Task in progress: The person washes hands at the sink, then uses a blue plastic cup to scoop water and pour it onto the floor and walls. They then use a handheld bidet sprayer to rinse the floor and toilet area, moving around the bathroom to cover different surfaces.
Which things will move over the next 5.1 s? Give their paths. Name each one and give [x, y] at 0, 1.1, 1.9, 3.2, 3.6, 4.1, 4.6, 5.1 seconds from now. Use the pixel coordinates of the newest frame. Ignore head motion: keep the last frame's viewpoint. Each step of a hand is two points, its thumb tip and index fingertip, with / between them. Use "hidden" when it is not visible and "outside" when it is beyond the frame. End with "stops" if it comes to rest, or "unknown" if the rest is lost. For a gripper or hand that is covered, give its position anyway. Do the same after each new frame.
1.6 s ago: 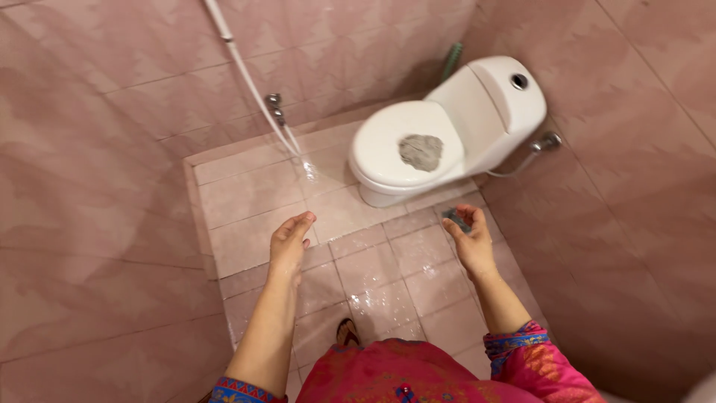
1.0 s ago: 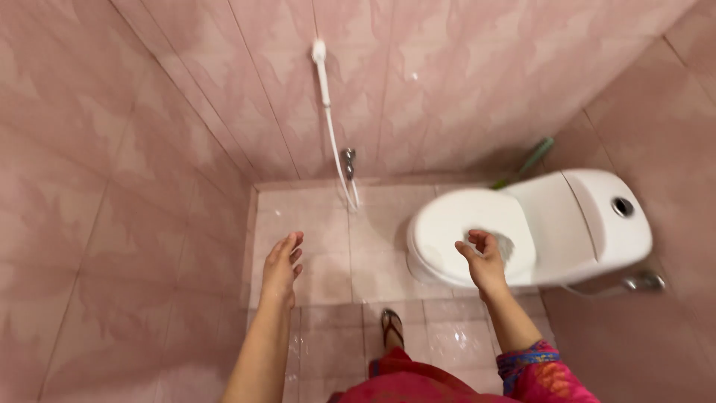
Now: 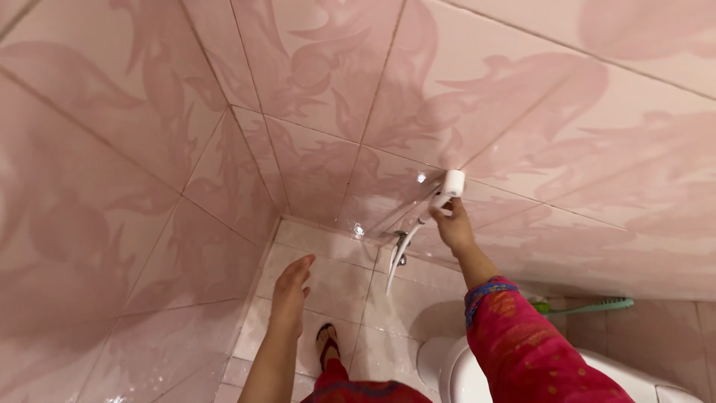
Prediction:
white handheld bidet sprayer: [439, 203] [371, 126] [356, 135] [344, 146] [360, 141] [363, 167] [384, 187] [392, 223]
left hand: [304, 261]/[311, 256] [270, 153]/[279, 157] [254, 169]/[261, 171] [249, 130]/[259, 132] [263, 120]/[272, 124] [265, 134]/[271, 140] [289, 144]/[295, 154] [325, 136]/[331, 146]
right hand: [432, 208]/[442, 198] [363, 134]/[370, 130] [353, 143]/[364, 146] [344, 154]/[358, 151] [363, 151]/[375, 146] [369, 181]/[377, 175] [381, 194]/[395, 197] [393, 233]/[406, 234]

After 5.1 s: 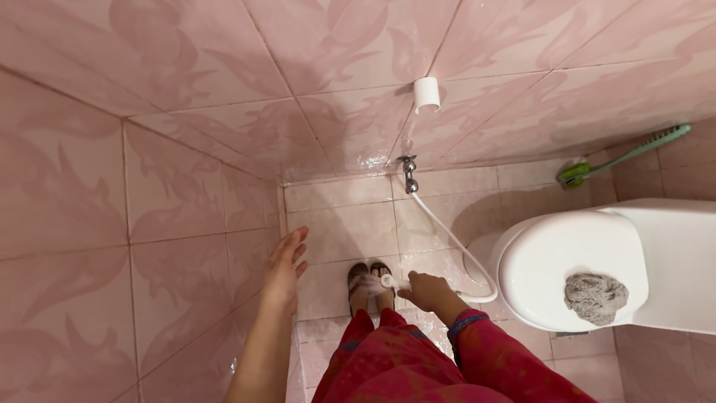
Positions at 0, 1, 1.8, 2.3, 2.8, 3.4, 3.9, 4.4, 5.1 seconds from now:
white handheld bidet sprayer: [398, 283] [442, 255] [489, 259] [510, 245] [546, 244] [559, 254] [553, 292] [489, 293] [438, 269]
left hand: [296, 234]/[305, 229] [377, 217]/[379, 219] [450, 174]/[446, 183] [462, 163]/[458, 175] [471, 166]/[465, 177] [503, 166]/[496, 175] [541, 172]/[529, 184] [556, 176]/[540, 188] [540, 200]/[522, 212]
right hand: [400, 292]/[414, 283] [442, 264]/[457, 261] [486, 269]/[497, 275] [502, 255]/[513, 263] [535, 252]/[547, 261] [546, 259]/[558, 269] [533, 291]/[541, 305] [476, 286]/[478, 300] [425, 268]/[428, 279]

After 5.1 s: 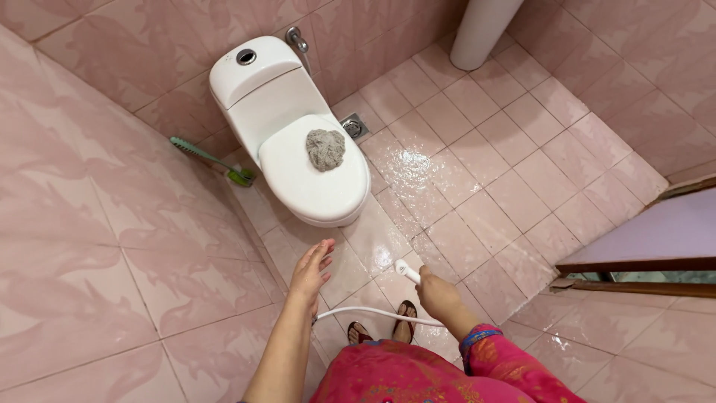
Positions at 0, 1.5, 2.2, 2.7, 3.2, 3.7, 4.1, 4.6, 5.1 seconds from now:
white handheld bidet sprayer: [411, 273] [456, 225] [441, 180] [460, 169] [472, 206] [499, 280] [524, 336] [530, 359] [500, 334]
left hand: [323, 243]/[333, 241] [388, 186]/[385, 190] [386, 140]/[384, 144] [418, 171]/[415, 150] [455, 228]/[459, 202] [496, 295]/[484, 282] [514, 343]/[503, 328] [517, 363]/[512, 344] [487, 335]/[484, 318]
right hand: [417, 287]/[424, 278] [451, 240]/[463, 235] [431, 190]/[444, 189] [447, 163]/[448, 168] [456, 203]/[467, 200] [549, 297]/[551, 295] [560, 340]/[559, 338] [557, 355]/[551, 349] [529, 376]/[527, 372]

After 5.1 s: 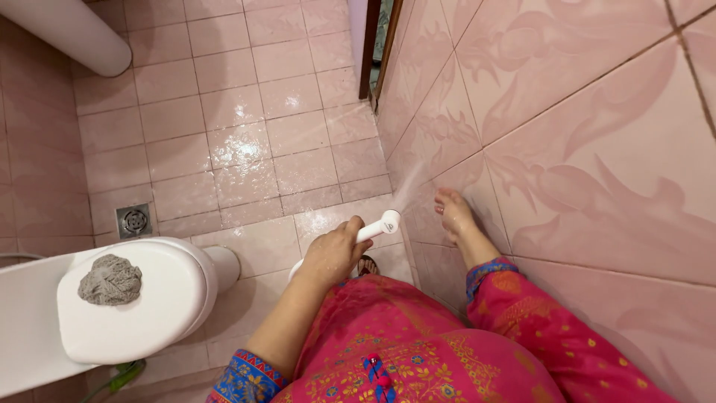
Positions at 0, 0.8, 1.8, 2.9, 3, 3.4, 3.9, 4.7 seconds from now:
white handheld bidet sprayer: [376, 228] [362, 213] [328, 194] [308, 186] [308, 185] [301, 186] [295, 189] [249, 197]
left hand: [370, 242]/[356, 234] [354, 229]/[339, 223] [329, 211]/[314, 210] [316, 199]/[302, 199] [314, 200]/[302, 198] [309, 198]/[297, 195] [302, 200]/[291, 196] [257, 207]/[241, 206]
right hand: [439, 195]/[438, 191] [439, 202]/[439, 197] [435, 219]/[436, 213] [435, 223]/[438, 217] stops

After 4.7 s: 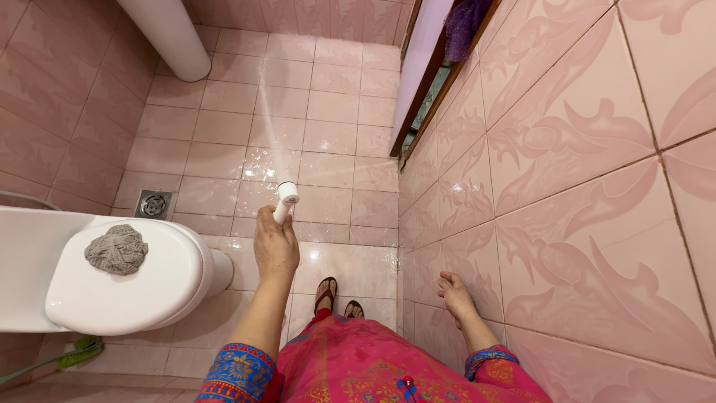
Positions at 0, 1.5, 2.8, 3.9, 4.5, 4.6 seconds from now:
white handheld bidet sprayer: [284, 205] [361, 241] [331, 246] [359, 216] [344, 214] [335, 210]
left hand: [288, 216]/[275, 211] [353, 256]/[345, 246] [321, 263]/[312, 255] [356, 236]/[343, 233] [341, 233]/[329, 229] [333, 230]/[319, 227]
right hand: [439, 279]/[442, 274] [440, 280]/[442, 275] [437, 277]/[438, 272] [376, 202]/[382, 188] [364, 217]/[369, 200] [363, 217]/[370, 200]

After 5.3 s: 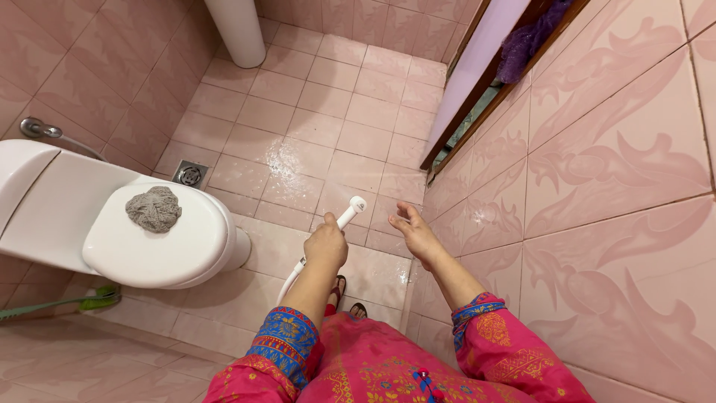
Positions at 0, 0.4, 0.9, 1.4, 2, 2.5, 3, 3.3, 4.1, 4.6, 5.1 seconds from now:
white handheld bidet sprayer: [348, 215] [334, 217] [319, 219] [305, 215] [305, 235] [334, 256] [346, 258] [365, 244] [352, 217] [344, 204] [336, 202]
left hand: [341, 233]/[329, 224] [322, 241]/[314, 227] [308, 240]/[300, 231] [296, 237]/[286, 229] [295, 254]/[286, 247] [317, 278]/[314, 267] [335, 278]/[328, 268] [360, 267]/[351, 257] [354, 236]/[345, 228] [347, 220]/[337, 215] [335, 216]/[324, 208]

